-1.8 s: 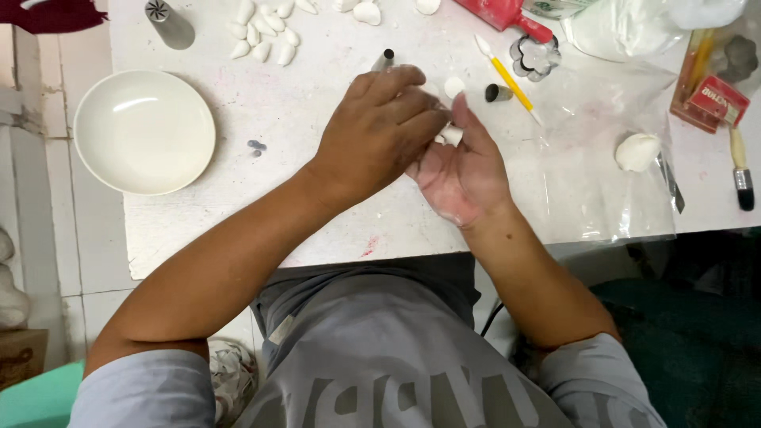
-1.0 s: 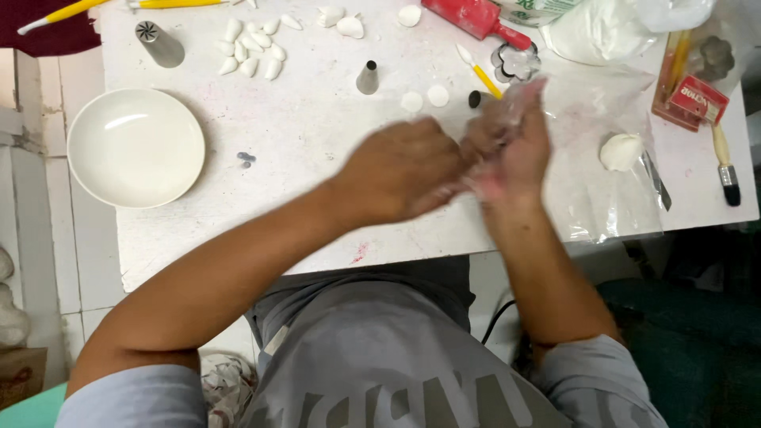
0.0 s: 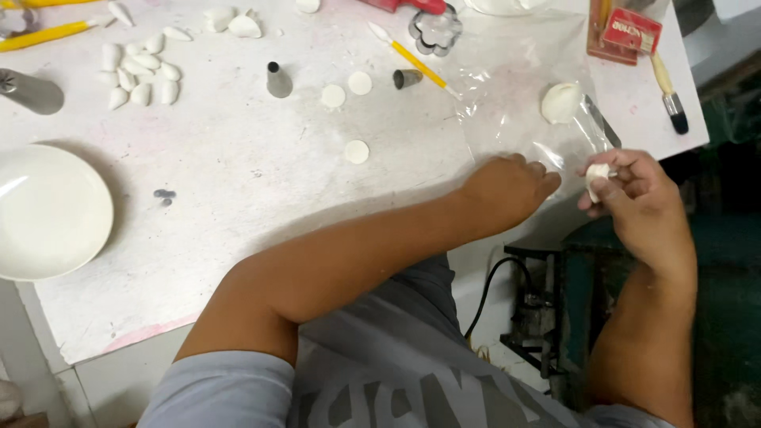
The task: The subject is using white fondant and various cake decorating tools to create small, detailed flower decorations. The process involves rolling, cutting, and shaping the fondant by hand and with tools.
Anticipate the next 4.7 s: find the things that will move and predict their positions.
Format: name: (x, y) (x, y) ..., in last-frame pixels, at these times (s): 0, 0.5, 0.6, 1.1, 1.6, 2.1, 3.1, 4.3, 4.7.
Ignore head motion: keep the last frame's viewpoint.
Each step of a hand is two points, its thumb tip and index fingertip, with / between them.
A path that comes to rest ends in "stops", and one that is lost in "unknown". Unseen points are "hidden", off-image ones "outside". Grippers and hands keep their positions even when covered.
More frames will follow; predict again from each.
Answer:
white fondant scrap: (597, 180) (608, 165) (619, 170) (497, 62) stops
white fondant disc: (359, 83) (359, 83) (359, 83) (359, 83) (348, 115) (335, 152) (378, 223) (549, 164) (504, 142)
white fondant disc: (357, 151) (357, 151) (357, 151) (357, 151) (357, 151) (346, 173) hidden (541, 174) (509, 156)
clear plastic sheet: (529, 113) (534, 100) (535, 99) (542, 112) (515, 121) (515, 121) (515, 121) (536, 118) (516, 115)
left hand: (532, 192)/(543, 184) (554, 160)/(550, 154) (564, 158)/(557, 152) (574, 183)/(588, 157) (361, 103)/(360, 82) (331, 180)/(332, 151) (330, 274)/(333, 259) (457, 216)/(437, 207) (376, 144)/(375, 129)
right hand: (594, 180)/(595, 164) (607, 170)/(621, 160) (617, 170)/(643, 166) (558, 134)/(552, 109) (514, 238)/(486, 211) (359, 168)/(359, 144) (376, 227)/(374, 222) (550, 171)/(551, 177) (513, 146)/(512, 138)

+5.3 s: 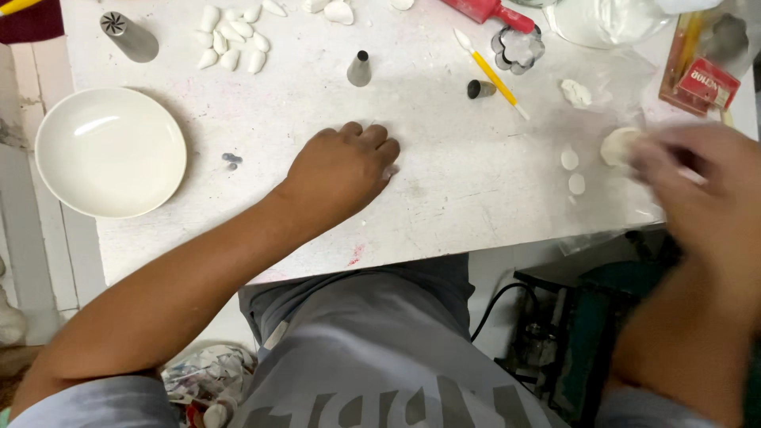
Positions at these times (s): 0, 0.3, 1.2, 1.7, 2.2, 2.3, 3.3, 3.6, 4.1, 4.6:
yellow modelling tool with white tip: (493, 76) (493, 76) (493, 76) (485, 25) (427, 128) (444, 148) (421, 161) (419, 170) (427, 171) (429, 171)
white fondant disc: (403, 94) (403, 94) (403, 94) (403, 94) (403, 94) (403, 94) (388, 155) stops
plain round metal piping tip: (359, 69) (359, 69) (381, 50) hidden hidden hidden hidden hidden hidden hidden
left hand: (389, 165)/(378, 155) (380, 160)/(372, 146) (371, 60)/(367, 54) unknown
right hand: (632, 145)/(632, 141) (530, 83)/(575, 15) (494, 59)/(502, 50) (495, 29)/(499, 31) (429, 135)/(422, 121) (440, 157)/(436, 139) (431, 164)/(425, 155) (428, 171)/(426, 160) stops

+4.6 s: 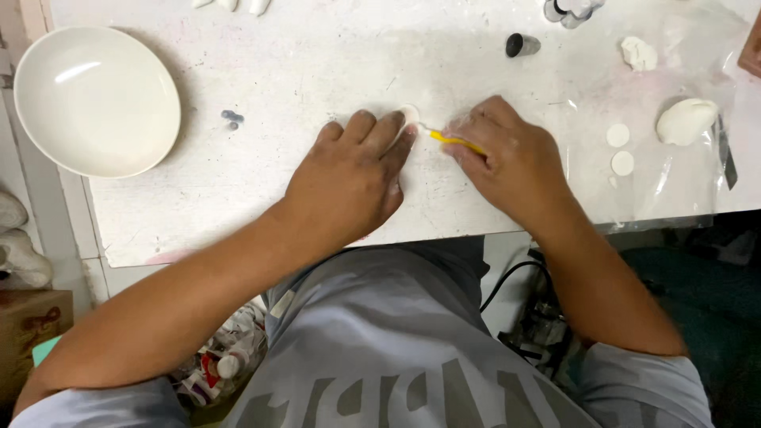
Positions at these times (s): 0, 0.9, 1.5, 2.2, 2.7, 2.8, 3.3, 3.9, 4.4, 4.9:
yellow modelling tool with white tip: (452, 140) (452, 136) (446, 136) (432, 127) (456, 125) (457, 121) (444, 107) (447, 130) (443, 140) (435, 139)
white fondant disc: (408, 117) (407, 113) (405, 119) (406, 113) (407, 112) (408, 114) (406, 100) (408, 110) stops
left hand: (396, 177)/(409, 125) (391, 170)/(410, 117) (363, 158)/(387, 102) (377, 172)/(393, 123) (374, 171)/(401, 119) (370, 165)/(396, 110) (389, 139)/(406, 101) (375, 148)/(403, 105) (380, 152)/(404, 113) (372, 157)/(405, 117)
right hand: (448, 144)/(448, 131) (441, 136)/(447, 122) (447, 141)/(445, 128) (439, 133)/(440, 121) (454, 130)/(460, 116) (456, 130)/(461, 114) (450, 108)/(450, 99) (443, 134)/(447, 117) (439, 139)/(441, 130) (437, 143)/(441, 135)

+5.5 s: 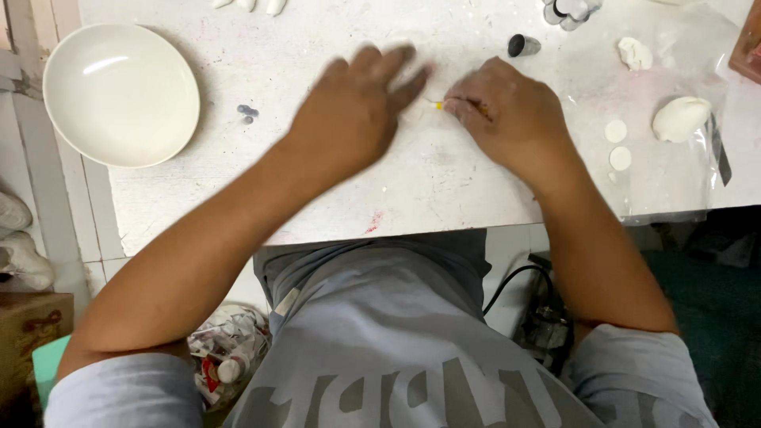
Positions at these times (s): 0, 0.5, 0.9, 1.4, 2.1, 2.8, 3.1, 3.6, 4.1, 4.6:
yellow modelling tool with white tip: (444, 106) (435, 95) (437, 108) (441, 122) (443, 120) (460, 55) stops
white fondant disc: (410, 102) (406, 99) (406, 99) (406, 99) (404, 101) (374, 41) (341, 15) (333, 11) (355, 13) (364, 9)
white fondant rosebud: hidden hidden hidden hidden hidden outside outside outside (381, 24) (385, 12)
left hand: (377, 113)/(422, 65) (363, 60)/(389, 28) (367, 67)/(390, 39) (365, 70)/(389, 43) (382, 91)/(405, 67) (374, 35)/(366, 30) (340, 3)/outside (334, 1)/outside outside (366, 10)/outside
right hand: (451, 106)/(450, 103) (446, 92)/(446, 91) (444, 114)/(449, 106) (438, 128)/(443, 112) (443, 128)/(445, 112) outside outside outside (378, 48)/(377, 13) (373, 30)/outside

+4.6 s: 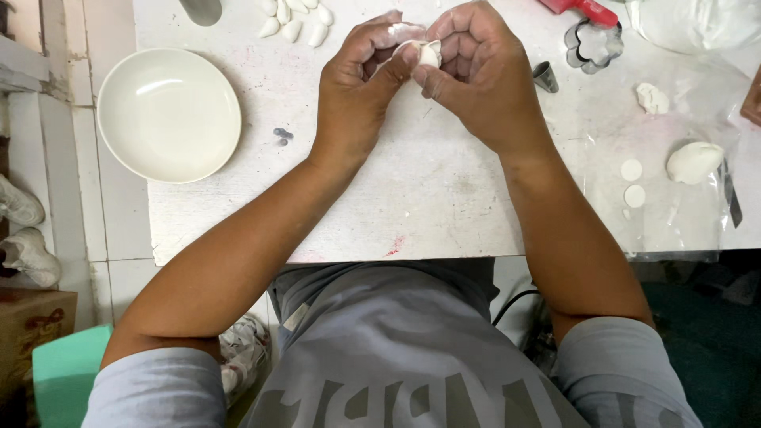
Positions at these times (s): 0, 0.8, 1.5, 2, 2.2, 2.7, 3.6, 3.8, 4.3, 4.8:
white fondant disc: (410, 51) (408, 60) (425, 61) (434, 72) (431, 73) (427, 77) (427, 73) (426, 67) (422, 49) (405, 72)
white fondant rosebud: (429, 55) (436, 59) (440, 58) (453, 68) (449, 68) (446, 71) (444, 65) (442, 61) (436, 63) (430, 118)
left hand: (412, 52)/(416, 32) (399, 49)/(402, 22) (408, 54)/(417, 24) (427, 93)/(431, 56) (427, 94)/(432, 61) (424, 96)/(432, 64) (429, 95)/(427, 57) (427, 94)/(425, 59) (407, 56)/(425, 59) (389, 60)/(386, 77)
right hand: (415, 69)/(434, 41) (425, 74)/(437, 34) (432, 76)/(443, 47) (446, 91)/(459, 46) (450, 89)/(464, 42) (450, 94)/(462, 48) (461, 84)/(476, 48) (459, 85)/(470, 52) (444, 78)/(461, 49) (439, 126)/(437, 100)

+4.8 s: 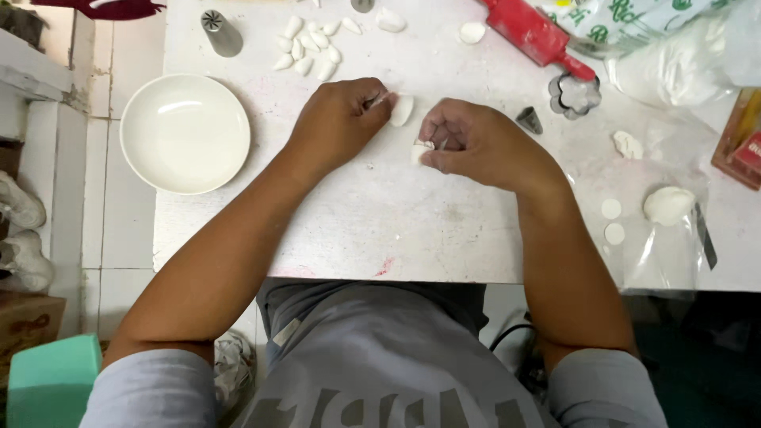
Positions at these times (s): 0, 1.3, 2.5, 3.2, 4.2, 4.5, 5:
yellow modelling tool with white tip: hidden (501, 110) (436, 169) (434, 153) stops
white fondant disc: (402, 111) (398, 151) (408, 149) (409, 141) (397, 145) stops
white fondant rosebud: (422, 152) (419, 110) stops
left hand: (388, 100)/(385, 114) (377, 153)/(375, 147) (373, 173)/(396, 157) (392, 153)/(406, 133) (370, 181)/(389, 154) (369, 182)/(388, 153) (356, 171)/(380, 151)
right hand: (430, 160)/(428, 137) (513, 132)/(520, 124) (448, 177)/(450, 169) (449, 163)/(449, 157) (441, 163)/(440, 149) (440, 165)/(438, 150) (443, 158)/(442, 145)

